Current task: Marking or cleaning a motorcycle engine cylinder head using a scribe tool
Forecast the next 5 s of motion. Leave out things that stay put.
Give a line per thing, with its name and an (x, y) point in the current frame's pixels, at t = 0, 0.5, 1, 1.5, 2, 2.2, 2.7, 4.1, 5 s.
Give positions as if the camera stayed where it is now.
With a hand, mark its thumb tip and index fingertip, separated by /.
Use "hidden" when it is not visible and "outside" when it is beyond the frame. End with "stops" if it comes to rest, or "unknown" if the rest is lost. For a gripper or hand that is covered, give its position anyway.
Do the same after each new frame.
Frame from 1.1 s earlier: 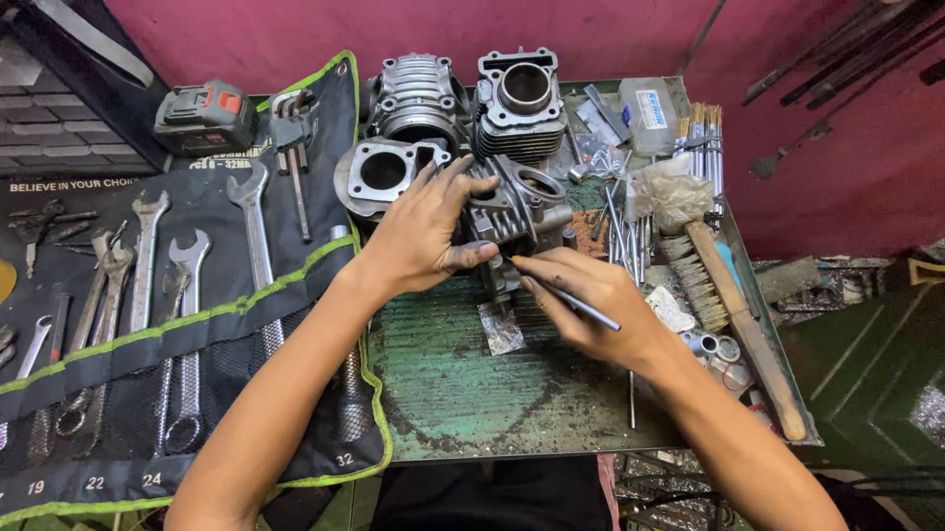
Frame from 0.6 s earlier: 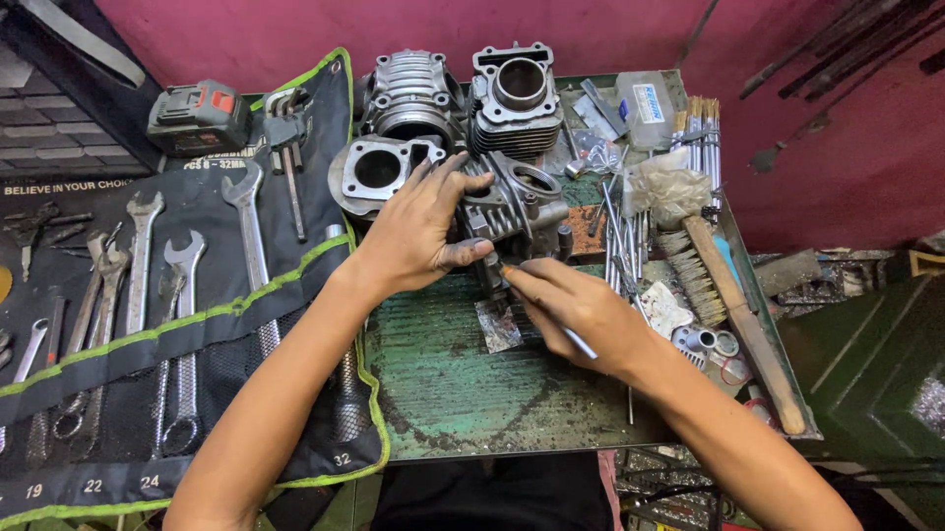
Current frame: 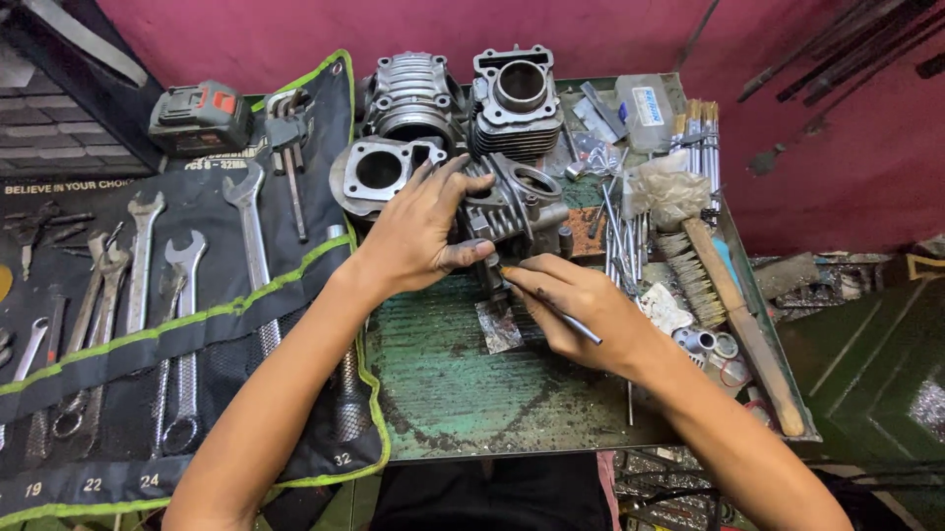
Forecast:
thin silver scribe tool: (554, 307) (561, 296) (559, 293) (560, 290) (563, 285) (555, 293) (549, 298) (561, 298) (559, 314)
right hand: (520, 291)/(501, 280) (516, 282)/(501, 275) (517, 278)/(502, 272) (517, 276)/(502, 267) (517, 268)/(505, 262) (515, 277)/(498, 272) (511, 277)/(498, 265) (519, 277)/(508, 267) (522, 289)/(509, 277)

